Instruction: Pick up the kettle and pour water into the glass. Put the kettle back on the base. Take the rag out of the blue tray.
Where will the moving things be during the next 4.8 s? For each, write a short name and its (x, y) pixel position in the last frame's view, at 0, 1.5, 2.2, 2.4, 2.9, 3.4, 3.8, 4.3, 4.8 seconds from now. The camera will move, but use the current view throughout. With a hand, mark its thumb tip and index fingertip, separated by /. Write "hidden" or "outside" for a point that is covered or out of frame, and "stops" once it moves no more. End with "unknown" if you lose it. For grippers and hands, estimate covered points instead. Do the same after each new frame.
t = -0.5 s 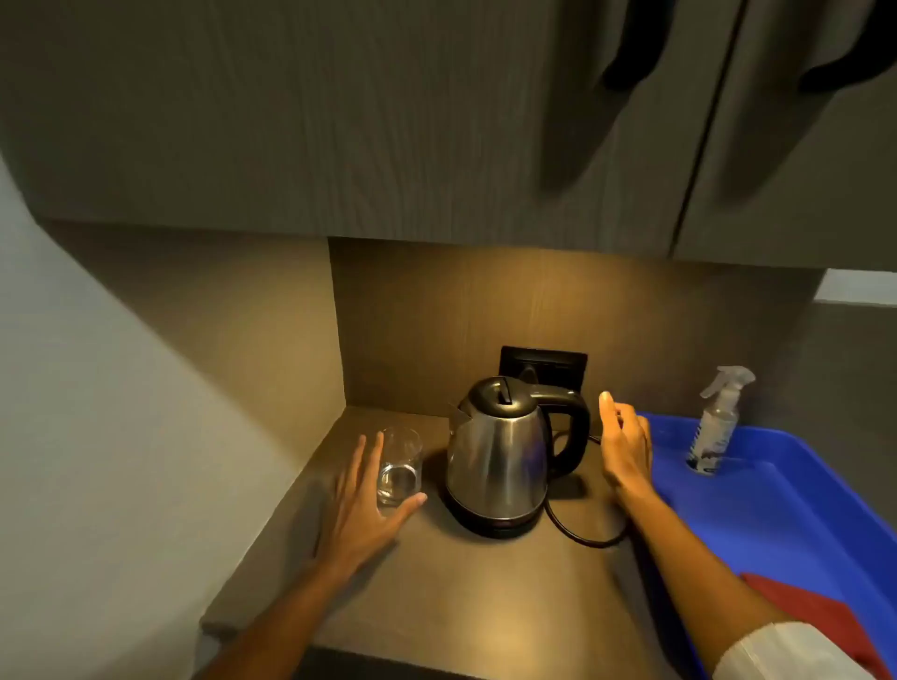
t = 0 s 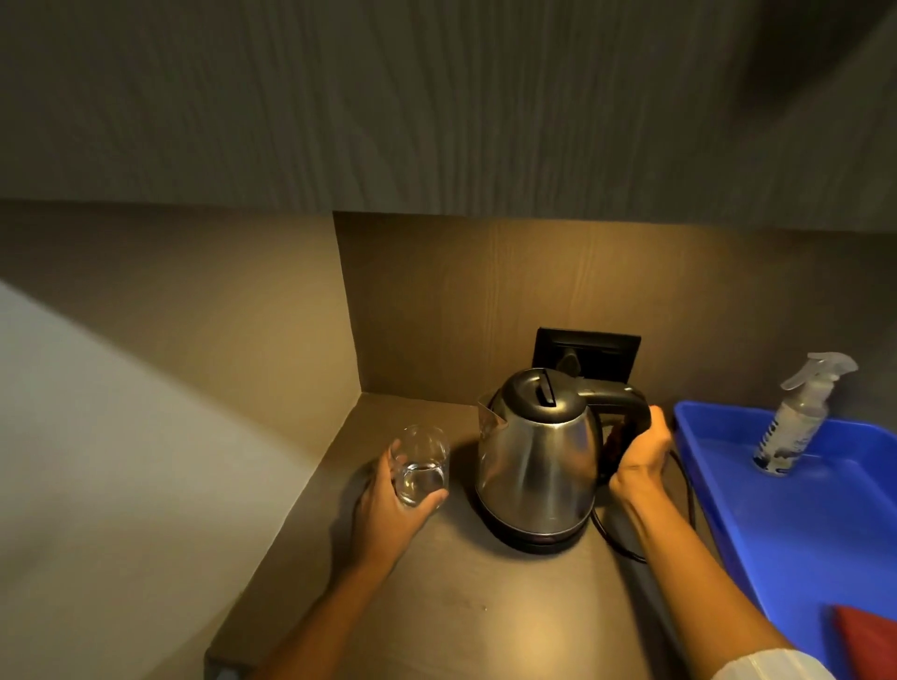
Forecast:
stainless steel electric kettle: (541, 457) (511, 406) (514, 404) (527, 417) (539, 445) (537, 454) stops
red rag: (870, 645) (870, 645) (870, 645) (870, 645) (870, 645) (870, 645) (870, 645) (870, 645) outside
left hand: (448, 495)/(394, 444) (450, 495)/(403, 446) (451, 495)/(401, 444) (451, 492)/(395, 442) (450, 495)/(391, 441) (444, 491)/(390, 439) (462, 515)/(413, 470) (883, 639)/(877, 612) (879, 567)/(852, 556)
right hand: (642, 409)/(628, 421) (528, 293)/(540, 340) (547, 302)/(556, 348) (599, 324)/(592, 366) (654, 408)/(643, 423) (654, 424)/(645, 435) (680, 435)/(660, 437) outside outside

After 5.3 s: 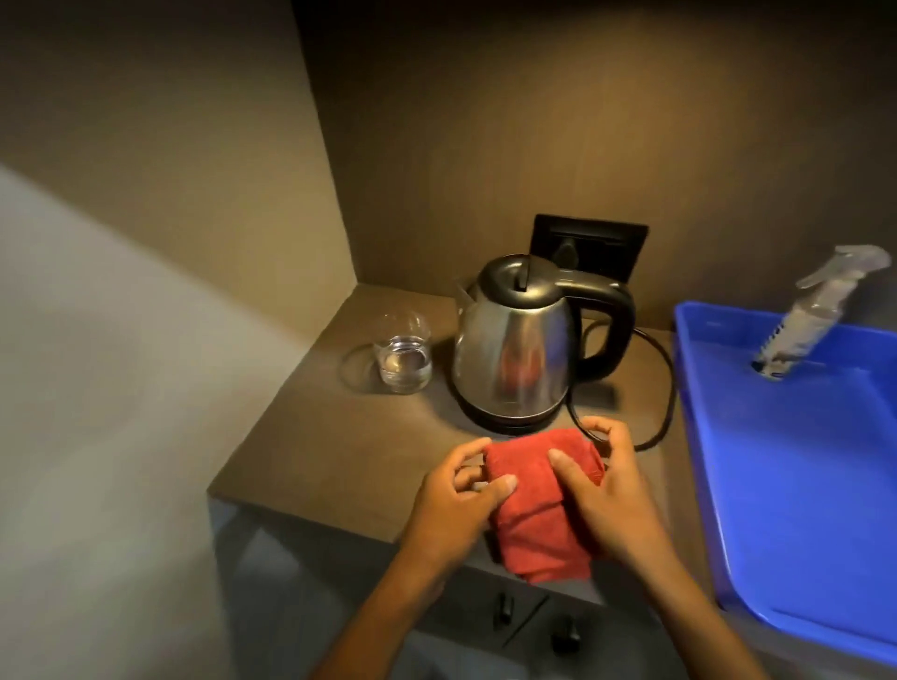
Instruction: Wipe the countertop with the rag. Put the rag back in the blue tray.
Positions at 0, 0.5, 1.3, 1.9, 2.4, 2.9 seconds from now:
clear drinking glass: (404, 353) (404, 353) (315, 353) (333, 361) (404, 353) (395, 360)
red rag: (541, 503) (503, 499) (409, 387) (401, 436) (472, 492) (473, 493)
left hand: (513, 479)/(494, 441) (415, 381)/(355, 327) (346, 373)/(298, 323) (367, 379)/(312, 333) (435, 378)/(385, 326) (397, 392)/(361, 342)
right hand: (553, 456)/(576, 421) (454, 511)/(493, 450) (371, 381)/(401, 353) (374, 449)/(379, 400) (444, 481)/(466, 432) (462, 457)/(498, 456)

